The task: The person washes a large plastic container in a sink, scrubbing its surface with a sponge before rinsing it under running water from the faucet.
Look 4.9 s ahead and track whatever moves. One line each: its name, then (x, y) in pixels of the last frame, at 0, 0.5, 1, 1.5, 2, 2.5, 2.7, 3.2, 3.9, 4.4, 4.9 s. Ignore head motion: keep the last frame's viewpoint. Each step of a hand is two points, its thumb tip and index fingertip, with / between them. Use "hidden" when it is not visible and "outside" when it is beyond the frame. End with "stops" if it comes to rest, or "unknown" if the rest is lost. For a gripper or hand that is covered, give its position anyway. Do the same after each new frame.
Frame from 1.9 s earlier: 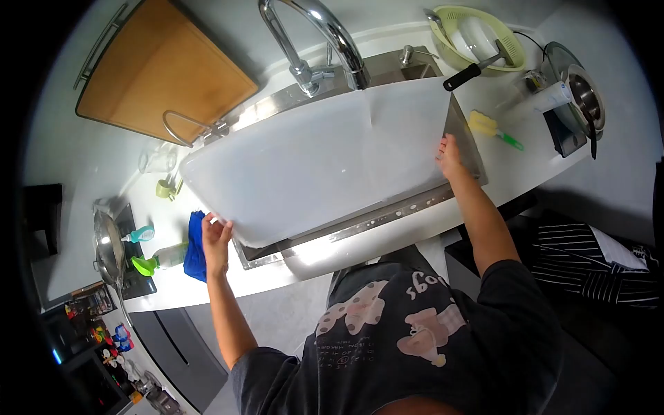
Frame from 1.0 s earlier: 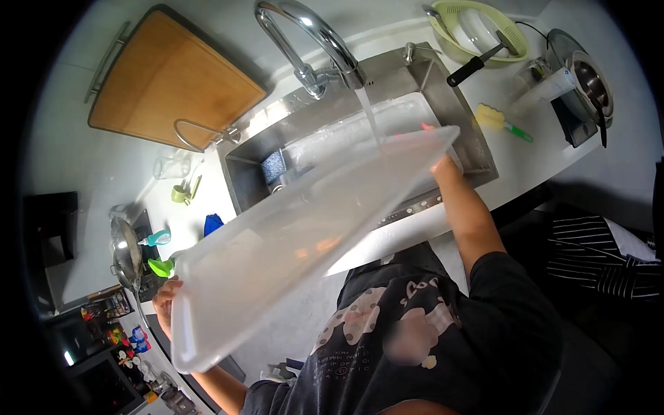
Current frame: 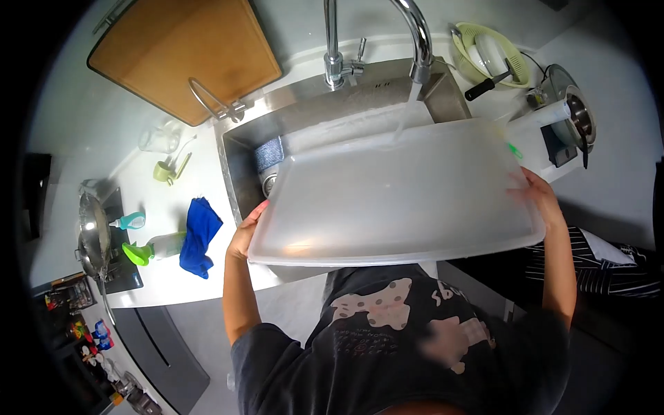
large translucent plastic lid: (394, 193) (426, 193) (431, 158) (391, 125) (347, 144) (332, 159) (331, 159) (344, 173) (287, 214) (266, 223) (283, 236)
chrome faucet lever: (361, 52) (361, 52) (361, 52) (361, 52) (361, 52) (361, 52) (361, 52) (361, 52) (368, 56) (385, 48) (435, 63)
left hand: (266, 218)/(269, 201) (317, 183)/(322, 175) (327, 173)/(328, 162) (290, 176)/(285, 165) (236, 193)/(228, 182) (225, 215)/(216, 206) (226, 218)/(217, 211) (223, 214)/(214, 206) (135, 343)/(108, 268) unknown
right hand: (526, 190)/(515, 168) (553, 253)/(569, 208) (561, 205)/(570, 168) (521, 141)/(525, 113) (452, 146)/(459, 131) (419, 150)/(421, 139) (417, 145)/(417, 134) (428, 142)/(422, 130) (366, 64)/(367, 51) (382, 56)/(383, 38) (382, 250)/(375, 225)

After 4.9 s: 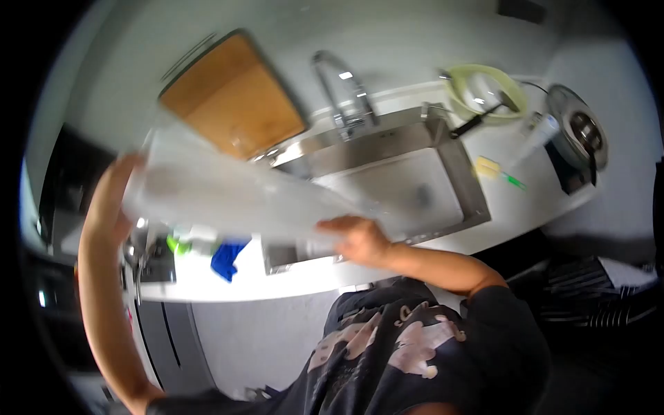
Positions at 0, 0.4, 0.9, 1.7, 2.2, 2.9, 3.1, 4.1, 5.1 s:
large translucent plastic lid: (244, 202) (326, 132) (319, 121) (282, 114) (305, 79) (298, 85) (301, 90) (254, 85) (238, 106)
left hand: (133, 157)/(148, 150) (174, 235)/(186, 224) (251, 254)/(254, 248) (207, 184)/(202, 167) (211, 145)/(208, 133) (220, 117)/(220, 105) (224, 118)/(223, 106) (191, 119)/(185, 115) (215, 166)/(196, 160)
right hand: (330, 246)/(322, 224) (357, 178)/(354, 164) (326, 185)/(330, 167) (283, 169)/(288, 151) (305, 123)/(311, 104) (271, 110)/(276, 98) (276, 116)/(280, 107) (264, 81)/(285, 69) (343, 162)/(340, 143)

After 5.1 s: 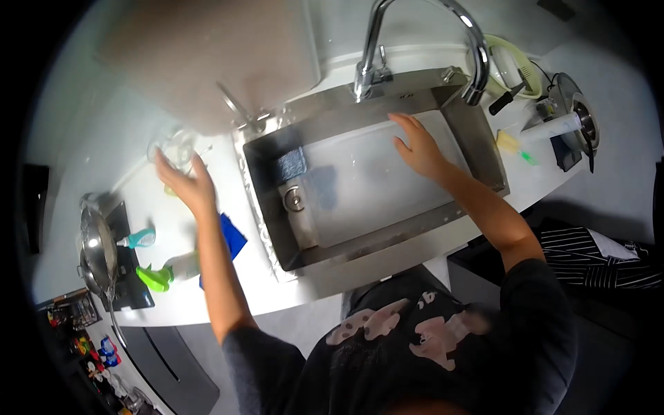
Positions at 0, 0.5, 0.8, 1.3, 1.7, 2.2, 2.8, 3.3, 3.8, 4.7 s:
large translucent plastic lid: (379, 178) (387, 176) (385, 177) (390, 185) (417, 190) (459, 180) (453, 179) (400, 180) (408, 177) (412, 176)
spatula with black handle: (514, 92) (514, 92) (514, 92) (514, 92) (514, 92) (514, 92) (514, 92) (504, 137) (512, 118) (532, 66)
left hand: (194, 152)/(159, 149) (318, 215)/(303, 221) (308, 218)/(302, 222) (295, 218)/(294, 216) (291, 233)/(290, 238) (342, 204)/(345, 206) (338, 195)/(333, 201) (296, 215)/(293, 219) (302, 226)/(303, 230) (308, 224)/(307, 226)
right hand: (395, 136)/(392, 110) (397, 64)/(384, 53) (445, 137)/(445, 117) (474, 155)/(476, 155) (525, 160)/(525, 153) (564, 185)/(569, 175) (552, 191)/(554, 182) (493, 150)/(490, 133) (497, 130)/(496, 120) (532, 55)/(529, 66)

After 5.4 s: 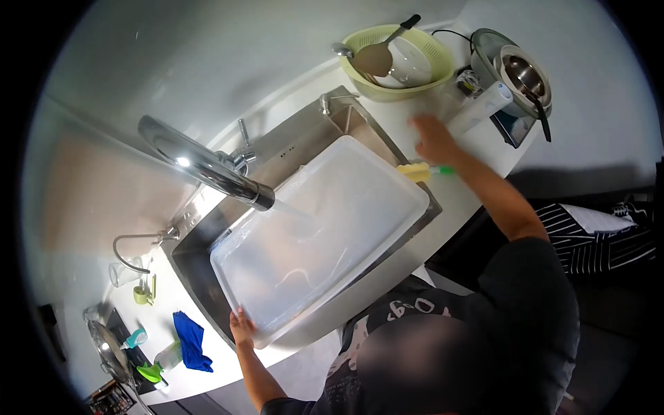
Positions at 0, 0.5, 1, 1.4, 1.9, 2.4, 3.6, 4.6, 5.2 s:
large translucent plastic lid: (316, 237) (305, 244) (250, 276) (274, 237) (303, 206) (321, 199) (274, 283) (253, 259) (227, 290)
yellow sponge brush with green handle: (425, 171) (453, 168) (454, 173) stops
left hand: (239, 309)/(241, 308) (224, 307)/(225, 308) (190, 339)/(186, 335) (212, 306)/(210, 303) (259, 276)/(259, 276) (282, 264)/(279, 258) (197, 348)/(188, 336) (163, 322)/(175, 321) (134, 341)/(147, 340)
right hand: (419, 140)/(411, 123) (448, 170)/(450, 157) (344, 215)/(344, 210) (375, 185)/(373, 182) (407, 151)/(403, 144) (424, 136)/(419, 123) (358, 202)/(353, 192) (355, 139)/(346, 163) (319, 212)/(321, 212)

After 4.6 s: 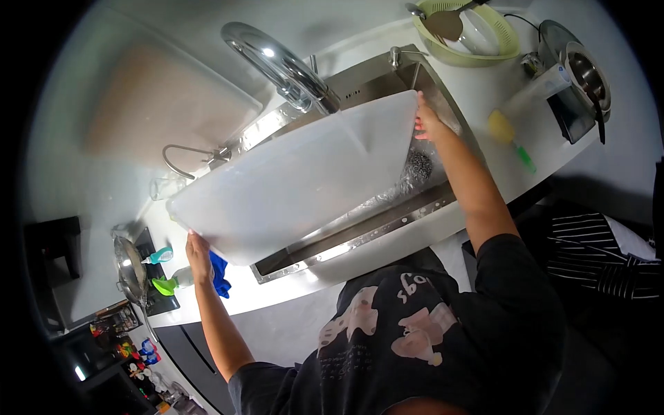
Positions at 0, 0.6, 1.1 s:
large translucent plastic lid: (301, 182) (267, 208) (254, 226)
left hand: (193, 230)/(205, 232) (157, 242)/(170, 245) (134, 271)/(142, 262)
right hand: (420, 91)/(408, 115) (375, 155)/(376, 158) (371, 150)/(370, 154)

